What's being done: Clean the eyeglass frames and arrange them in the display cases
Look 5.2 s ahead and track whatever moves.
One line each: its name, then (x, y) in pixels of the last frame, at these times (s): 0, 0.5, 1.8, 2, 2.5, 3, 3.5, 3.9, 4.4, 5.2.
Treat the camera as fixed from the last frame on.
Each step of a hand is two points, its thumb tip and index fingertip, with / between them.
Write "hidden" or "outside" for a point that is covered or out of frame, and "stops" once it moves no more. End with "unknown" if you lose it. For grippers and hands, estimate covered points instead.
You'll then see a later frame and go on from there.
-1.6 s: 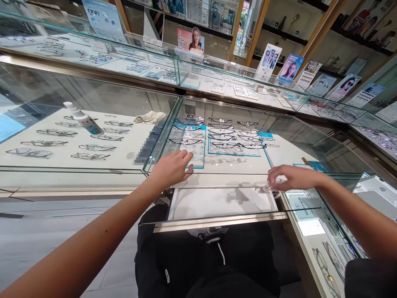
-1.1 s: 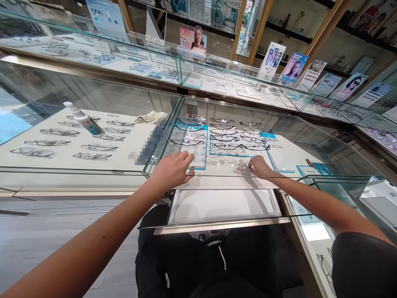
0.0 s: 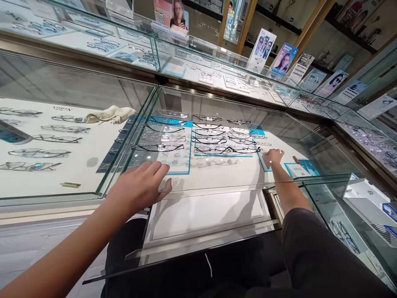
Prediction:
thin light-framed eyeglasses: (266, 156) (267, 156) (267, 157) (267, 158) (271, 158) (276, 160) (276, 160) hidden hidden hidden
black-framed eyeglasses: (241, 142) (241, 142) (241, 142) (241, 142) (241, 142) (241, 142) (241, 142) (241, 142) (244, 143) (250, 145)
left hand: (168, 177)/(164, 178) (169, 177)/(163, 175) (169, 176)/(161, 177) (170, 176)/(162, 177) (170, 176)/(162, 174) (170, 176)/(162, 172) (169, 176)/(165, 171) (167, 186)/(167, 168) (248, 151)/(245, 145) (243, 148)/(242, 150)
right hand: (264, 154)/(268, 153) (268, 155)/(271, 151) (270, 153)/(274, 153) (270, 154)/(274, 153) (254, 156)/(258, 153) (215, 197)/(225, 197) (239, 199)/(249, 202) (274, 158)/(275, 167) (279, 154)/(278, 163) (277, 154)/(277, 163)

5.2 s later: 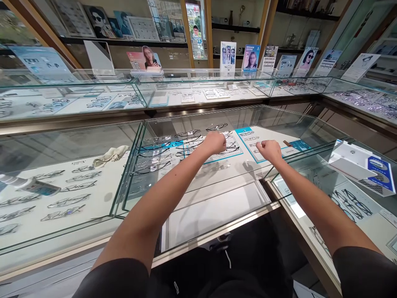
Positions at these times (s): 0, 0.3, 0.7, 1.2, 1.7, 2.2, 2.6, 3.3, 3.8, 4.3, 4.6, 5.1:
black-framed eyeglasses: (228, 149) (254, 193) (249, 189) (241, 163) (241, 163) (242, 163) (243, 163) (243, 166) (241, 168) stops
black-framed eyeglasses: (227, 144) (253, 190) (249, 185) (240, 160) (236, 156) stops
left hand: (223, 149)/(223, 150) (244, 193)/(245, 197) (243, 189)/(243, 194) (241, 166)/(239, 163) (243, 162)/(238, 161) (243, 164)/(240, 162) (239, 162)/(239, 165) (244, 169)/(244, 167) (248, 203)/(246, 206) (181, 184)/(178, 187) (151, 184)/(145, 192) (152, 183)/(146, 191)
right hand: (259, 144)/(262, 152) (258, 144)/(262, 153) (257, 144)/(262, 153) (256, 145)/(261, 153) (256, 145)/(261, 154) (256, 145)/(260, 153) (257, 146)/(261, 153) (257, 145)/(260, 153) (258, 144)/(261, 152) (256, 141)/(259, 150) (229, 133)/(229, 134) (224, 137)/(225, 138)

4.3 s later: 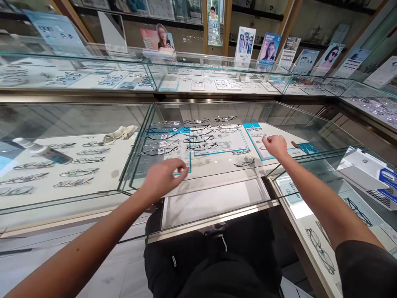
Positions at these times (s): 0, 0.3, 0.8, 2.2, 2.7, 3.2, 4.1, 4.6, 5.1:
thin metal-framed eyeglasses: (229, 130) (229, 130) (229, 129) (215, 191) (198, 162) (233, 144) (235, 146) stops
thin metal-framed eyeglasses: (228, 127) (228, 127) (227, 126) (215, 189) (197, 159) (233, 142) (235, 144) (235, 143) (234, 141)
left hand: (186, 170)/(182, 172) (156, 167)/(151, 173) (158, 166)/(151, 173) (186, 209)/(183, 183) (176, 180)/(179, 176) (172, 179)/(172, 180) stops
right hand: (264, 138)/(266, 147) (237, 126)/(238, 127) (232, 130)/(232, 131) (225, 190)/(224, 190) (205, 161)/(202, 161) (234, 145)/(237, 144) (238, 147)/(239, 146) (240, 143)/(239, 146) (240, 142)/(237, 142)

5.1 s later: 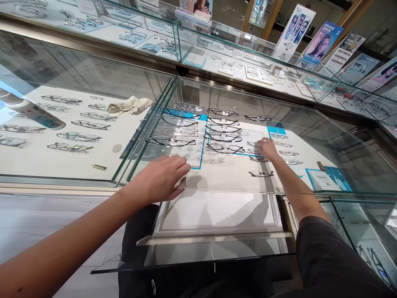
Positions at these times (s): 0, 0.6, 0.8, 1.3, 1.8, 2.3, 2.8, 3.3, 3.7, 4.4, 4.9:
dark thin-framed eyeglasses: (258, 118) (258, 118) (258, 118) (258, 118) (258, 118) (256, 117) (262, 119) (231, 220) (248, 146) (252, 137) (252, 136)
left hand: (183, 178)/(181, 179) (182, 177)/(181, 178) (182, 177)/(181, 179) (182, 175)/(182, 177) (182, 175)/(182, 175) (185, 174)/(185, 174) (185, 173)/(187, 172) (188, 175)/(187, 168) (187, 175)/(186, 170) (183, 177)/(182, 175) (183, 177)/(182, 174)
right hand: (260, 147)/(256, 145) (259, 148)/(254, 145) (259, 149)/(254, 146) (218, 177)/(218, 179) (233, 205)/(222, 212) (263, 124)/(258, 121) (268, 133)/(260, 123) (242, 245)/(237, 229) (246, 152)/(246, 143) (256, 141)/(253, 138) (256, 139)/(254, 140)

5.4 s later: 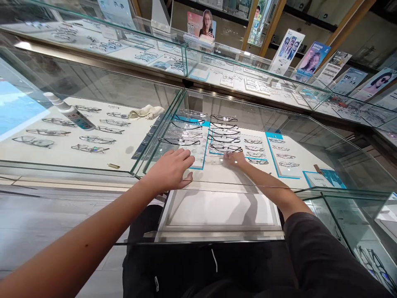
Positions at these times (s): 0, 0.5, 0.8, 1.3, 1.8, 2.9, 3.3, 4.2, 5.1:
black-framed eyeglasses: (226, 149) (226, 149) (226, 149) (226, 149) (229, 149) (228, 184) (225, 166) (228, 166) (225, 172)
black-framed eyeglasses: (225, 140) (225, 140) (225, 140) (225, 140) (230, 143) (229, 181) (226, 162) (226, 159) (227, 159)
left hand: (189, 172)/(189, 170) (192, 171)/(191, 167) (203, 172)/(197, 166) (229, 148)/(225, 142) (223, 148)/(222, 149) (226, 182)/(223, 185) (224, 164)/(222, 167) (226, 167)/(224, 166) (223, 172)/(223, 172)

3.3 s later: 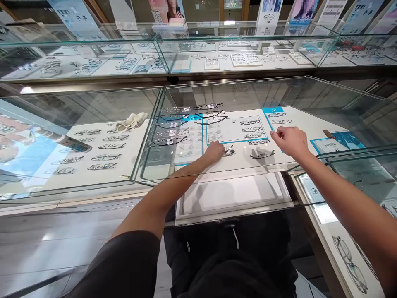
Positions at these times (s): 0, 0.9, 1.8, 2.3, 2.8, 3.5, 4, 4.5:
dark thin-rimmed eyeglasses: (210, 117) (210, 117) (210, 117) (210, 117) (213, 117) (229, 173) (224, 183) (223, 138)
left hand: (223, 152)/(223, 155) (226, 154)/(225, 154) (223, 160)/(224, 160) (224, 152)/(221, 156) (210, 121)/(210, 118) (216, 172)/(216, 174) (218, 186)/(218, 189) (218, 141)/(222, 141)

